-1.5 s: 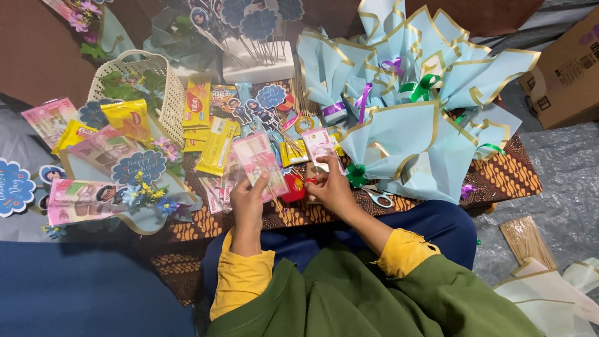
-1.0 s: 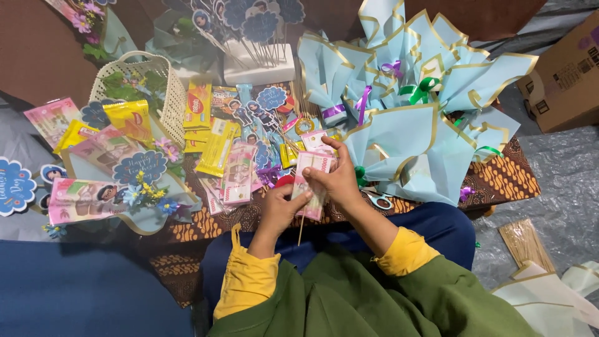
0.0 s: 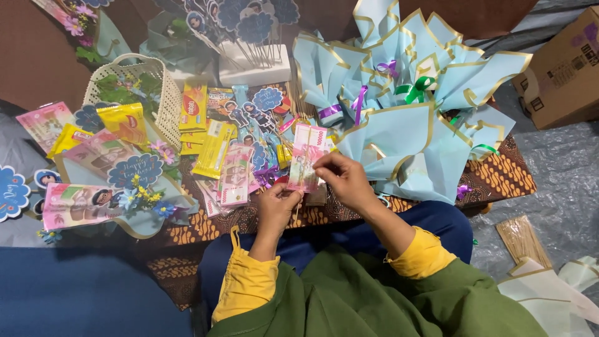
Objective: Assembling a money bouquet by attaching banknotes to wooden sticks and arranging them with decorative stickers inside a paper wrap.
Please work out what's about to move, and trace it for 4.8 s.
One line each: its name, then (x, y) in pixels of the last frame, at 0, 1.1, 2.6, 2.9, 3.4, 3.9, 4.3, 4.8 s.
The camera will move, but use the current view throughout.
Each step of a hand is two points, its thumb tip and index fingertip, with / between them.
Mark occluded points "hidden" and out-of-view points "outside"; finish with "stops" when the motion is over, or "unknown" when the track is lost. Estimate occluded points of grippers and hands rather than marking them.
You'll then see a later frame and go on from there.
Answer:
pink banknote on a stick: (307, 158) (305, 152) (316, 167) (318, 175) (295, 180) (355, 174) (436, 136) (496, 148)
light blue paper wrap with green bow: (388, 142) (388, 142) (388, 142) (388, 142) (388, 142) (388, 142) (404, 142) (427, 145)
purple ribbon strip: (359, 103) (359, 103) (359, 103) (359, 103) (359, 103) (359, 103) (359, 103) (400, 109)
left hand: (298, 193)/(294, 189) (299, 191)/(295, 182) (313, 198)/(316, 201) (318, 207)/(317, 208) (304, 208)/(304, 207) (335, 199)/(332, 183) (364, 182)/(356, 131) (373, 178)/(360, 133)
right hand: (316, 173)/(313, 167) (296, 177)/(325, 117) (316, 196)/(330, 158) (318, 203)/(333, 165) (307, 225)/(305, 210) (356, 220)/(354, 215) (412, 189)/(414, 184) (443, 179)/(447, 179)

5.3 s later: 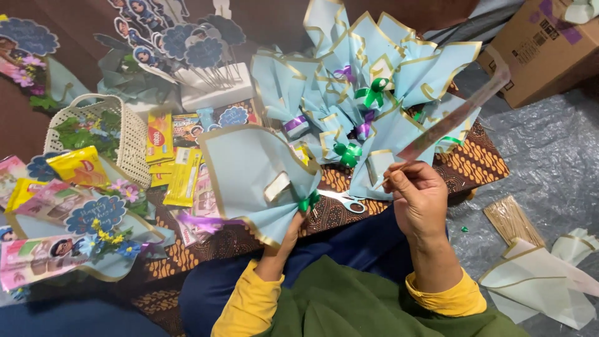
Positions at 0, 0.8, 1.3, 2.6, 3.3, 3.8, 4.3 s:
pink banknote on a stick: (454, 117) (327, 128) (334, 120) (330, 121) (328, 135) (324, 132) (341, 138)
light blue paper wrap with green bow: (265, 183) (277, 188) (280, 188) (283, 189) (286, 189) (295, 189) (305, 192)
purple ribbon strip: (206, 223) (217, 200) (224, 198) (230, 194) (233, 188) (246, 175) (261, 161)
left hand: (311, 205)/(305, 187) (294, 218)/(287, 204) (295, 220)/(296, 213) (297, 225)/(296, 219) (307, 224)/(295, 221) (307, 227)/(298, 221) (311, 235)/(303, 220)
right hand: (394, 171)/(396, 167) (299, 174)/(302, 174) (308, 175)/(309, 174) (305, 174)/(309, 174) (305, 181)/(312, 179) (324, 171)/(348, 130) (332, 149)/(339, 143)

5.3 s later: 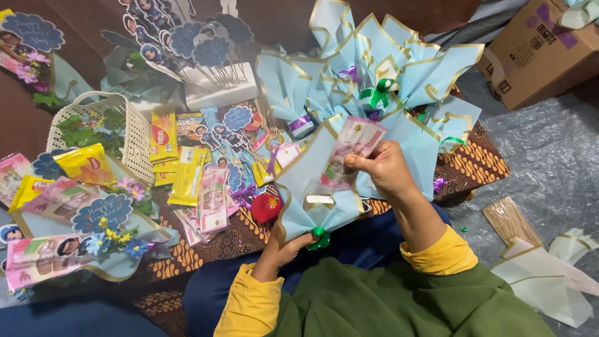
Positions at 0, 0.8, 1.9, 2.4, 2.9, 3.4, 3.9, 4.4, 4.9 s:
pink banknote on a stick: (352, 153) (338, 154) (267, 133) (223, 124) (275, 132) (303, 124) (301, 128) (298, 131) (291, 131)
pink banknote on a stick: (289, 154) (289, 154) (289, 154) (295, 165) (333, 119) (259, 132) (247, 135) (235, 151) (222, 154)
light blue paper wrap with green bow: (316, 190) (312, 189) (246, 176) (226, 175) (263, 177) (274, 190) stops
purple ribbon strip: (272, 159) (267, 161) (189, 175) (165, 184) (207, 183) (231, 185) (231, 184) (230, 187) (226, 183)
left hand: (322, 239)/(314, 223) (317, 235)/(310, 220) (272, 211)/(254, 202) (268, 194)/(248, 196) (293, 213)/(279, 204) (310, 210)/(290, 203) (313, 210)/(296, 202) (311, 213)/(293, 195) (308, 210)/(298, 199)
right hand: (345, 161)/(352, 158) (331, 163)/(338, 159) (311, 135)/(313, 114) (323, 191)/(325, 187) (324, 164)/(331, 163) (277, 170)/(284, 166) (278, 173)/(281, 170) (275, 182)/(278, 180) (281, 183)/(286, 175)

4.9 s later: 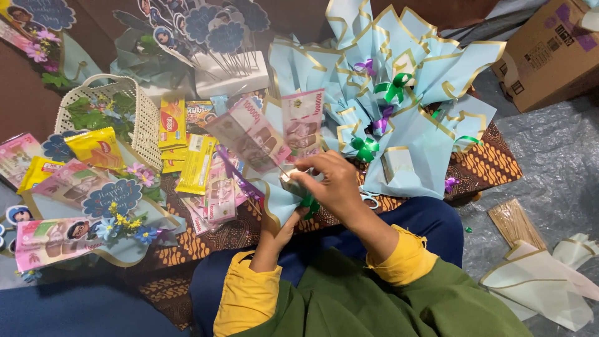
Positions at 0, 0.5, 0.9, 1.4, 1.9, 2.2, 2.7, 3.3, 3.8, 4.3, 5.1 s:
pink banknote on a stick: (303, 123) (306, 125) (318, 140) (323, 140) (326, 146) (324, 151) (326, 156) (324, 157) (317, 161) (269, 117) (287, 130)
pink banknote on a stick: (248, 135) (253, 130) (268, 132) (278, 130) (290, 141) (289, 144) (293, 156) (292, 157) (280, 160) (234, 142) (248, 157)
light blue paper wrap with green bow: (284, 181) (296, 178) (301, 181) (303, 182) (307, 184) (304, 185) (305, 185) (305, 186) (295, 186) (268, 175) (277, 179)
purple ribbon strip: (236, 171) (240, 168) (248, 163) (251, 162) (254, 159) (251, 162) (252, 164) (253, 164) (230, 162) (204, 160) (213, 165)
left hand: (316, 203)/(306, 191) (316, 210)/(303, 197) (308, 217)/(305, 203) (309, 218)/(307, 206) (313, 218)/(307, 202) (322, 212)/(307, 203) (323, 211)/(304, 203) (321, 212)/(305, 207) (320, 209)/(304, 199) (294, 194)/(295, 198) (299, 200)/(296, 203)
right hand: (292, 174)/(297, 166) (317, 130)/(318, 115) (272, 127)/(260, 99) (276, 115)/(272, 105) (291, 123)/(287, 113) (288, 130)/(290, 122) (288, 140)/(292, 132) (290, 138)/(292, 131) (277, 146)/(261, 121) (301, 174)/(308, 151) (308, 159)/(312, 151)

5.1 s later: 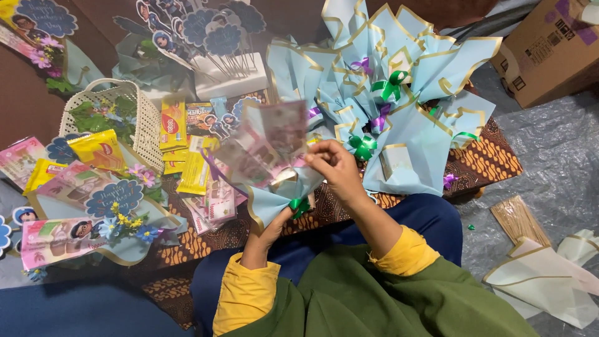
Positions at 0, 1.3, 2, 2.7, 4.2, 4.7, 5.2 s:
pink banknote on a stick: (285, 129) (179, 123) (177, 107) (201, 110) (137, 112) (135, 113) (146, 111)
pink banknote on a stick: (246, 157) (144, 163) (140, 137) (167, 138) (109, 154) (108, 153) (116, 147)
light blue paper wrap with green bow: (276, 178) (190, 175) (193, 172) (212, 173) (178, 175) (176, 175) (181, 173)
blue cloud sticker on a stick: (248, 106) (248, 106) (248, 106) (283, 70) (278, 112) stops
left hand: (298, 198)/(295, 202) (231, 203)/(218, 183) (230, 195)/(218, 187) (248, 193)/(243, 193) (217, 196)/(209, 193) (217, 194)/(212, 196) (217, 189)/(213, 193)
right hand: (306, 158)/(310, 149) (313, 159)/(310, 152) (274, 147)/(275, 149) (291, 145)/(292, 135) (250, 193)/(255, 189) (259, 178)/(261, 160) (243, 172)/(255, 172)

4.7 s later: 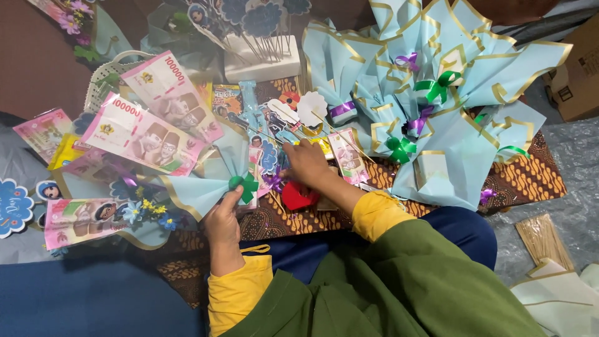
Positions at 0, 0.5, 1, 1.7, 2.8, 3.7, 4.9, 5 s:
pink banknote on a stick: (172, 96) (183, 96) (186, 92) (184, 95) (181, 97) (183, 99) (143, 119) (139, 122)
pink banknote on a stick: (143, 135) (152, 130) (154, 127) (154, 130) (151, 133) (152, 134) (106, 168) (104, 170)
light blue paper wrap with green bow: (206, 163) (212, 161) (213, 159) (212, 162) (212, 163) (212, 165) (183, 192) (182, 192)
blue cloud sticker on a stick: (269, 156) (267, 152) (274, 126) (318, 132) (312, 121) hidden (315, 122) (315, 122)
purple ribbon bow: (274, 181) (274, 181) (274, 181) (274, 181) (274, 181) (305, 129) (315, 143) (315, 143)
left hand: (245, 186)/(240, 187) (246, 181)/(241, 184) (247, 180)/(243, 185) (248, 183)/(240, 184) (249, 184)/(244, 187) (248, 184)/(244, 187) (229, 222)/(205, 204) (228, 221)/(201, 201)
right hand: (283, 171)/(287, 154) (267, 164)/(279, 164) (285, 132)/(290, 134) (307, 170)/(305, 171) (290, 159)/(290, 153) (324, 134)/(325, 131) (306, 173)/(303, 173) (306, 166)/(306, 164)

